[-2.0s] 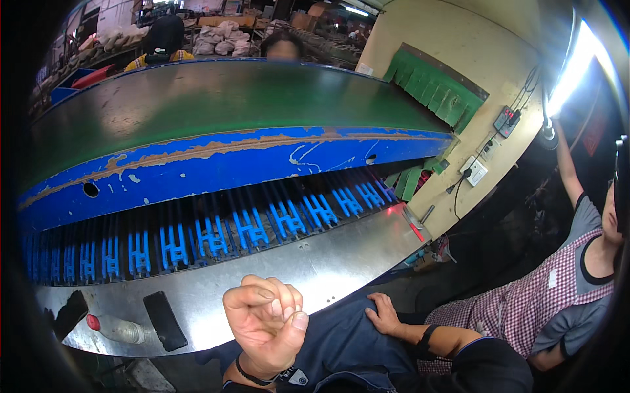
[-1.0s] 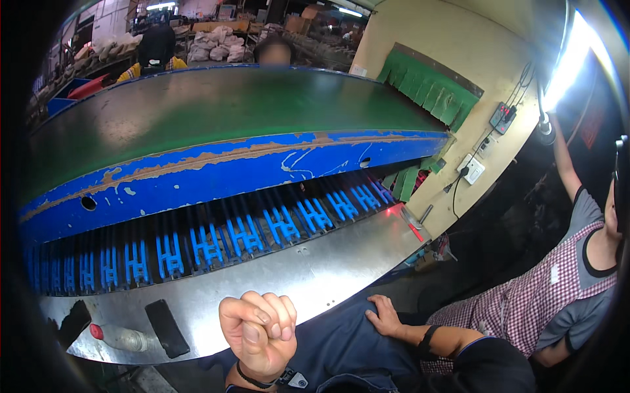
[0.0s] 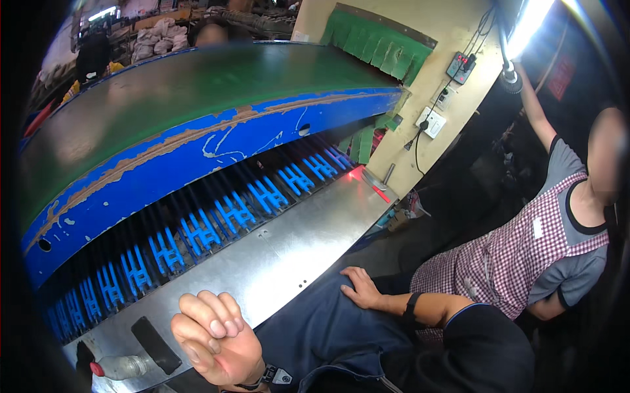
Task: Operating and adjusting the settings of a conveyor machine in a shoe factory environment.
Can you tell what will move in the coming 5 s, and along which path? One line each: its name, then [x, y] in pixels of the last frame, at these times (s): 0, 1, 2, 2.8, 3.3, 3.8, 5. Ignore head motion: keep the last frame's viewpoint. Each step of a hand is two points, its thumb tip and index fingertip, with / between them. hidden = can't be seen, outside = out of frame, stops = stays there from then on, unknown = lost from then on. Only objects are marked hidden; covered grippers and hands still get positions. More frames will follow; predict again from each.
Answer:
left hand: [181, 344]/[214, 350] [207, 315]/[230, 324] [295, 264]/[290, 259] [293, 264]/[289, 259] [294, 262]/[291, 258] stops
right hand: [343, 288]/[344, 272] [344, 286]/[344, 271] [445, 97]/[450, 88] stops

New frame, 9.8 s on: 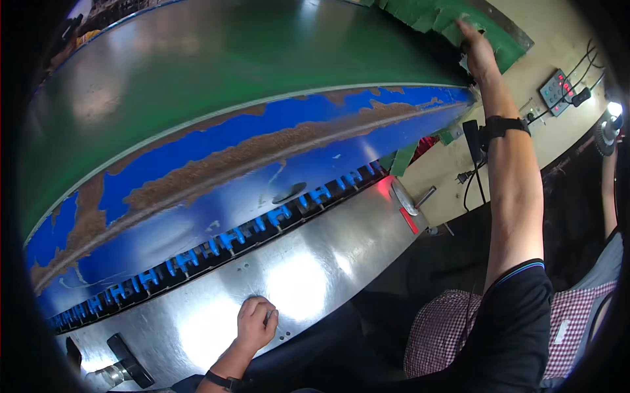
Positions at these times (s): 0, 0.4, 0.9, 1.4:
right hand: [463, 23]/[457, 17] [478, 26]/[474, 17] [538, 150]/[539, 145] [526, 119]/[532, 112]

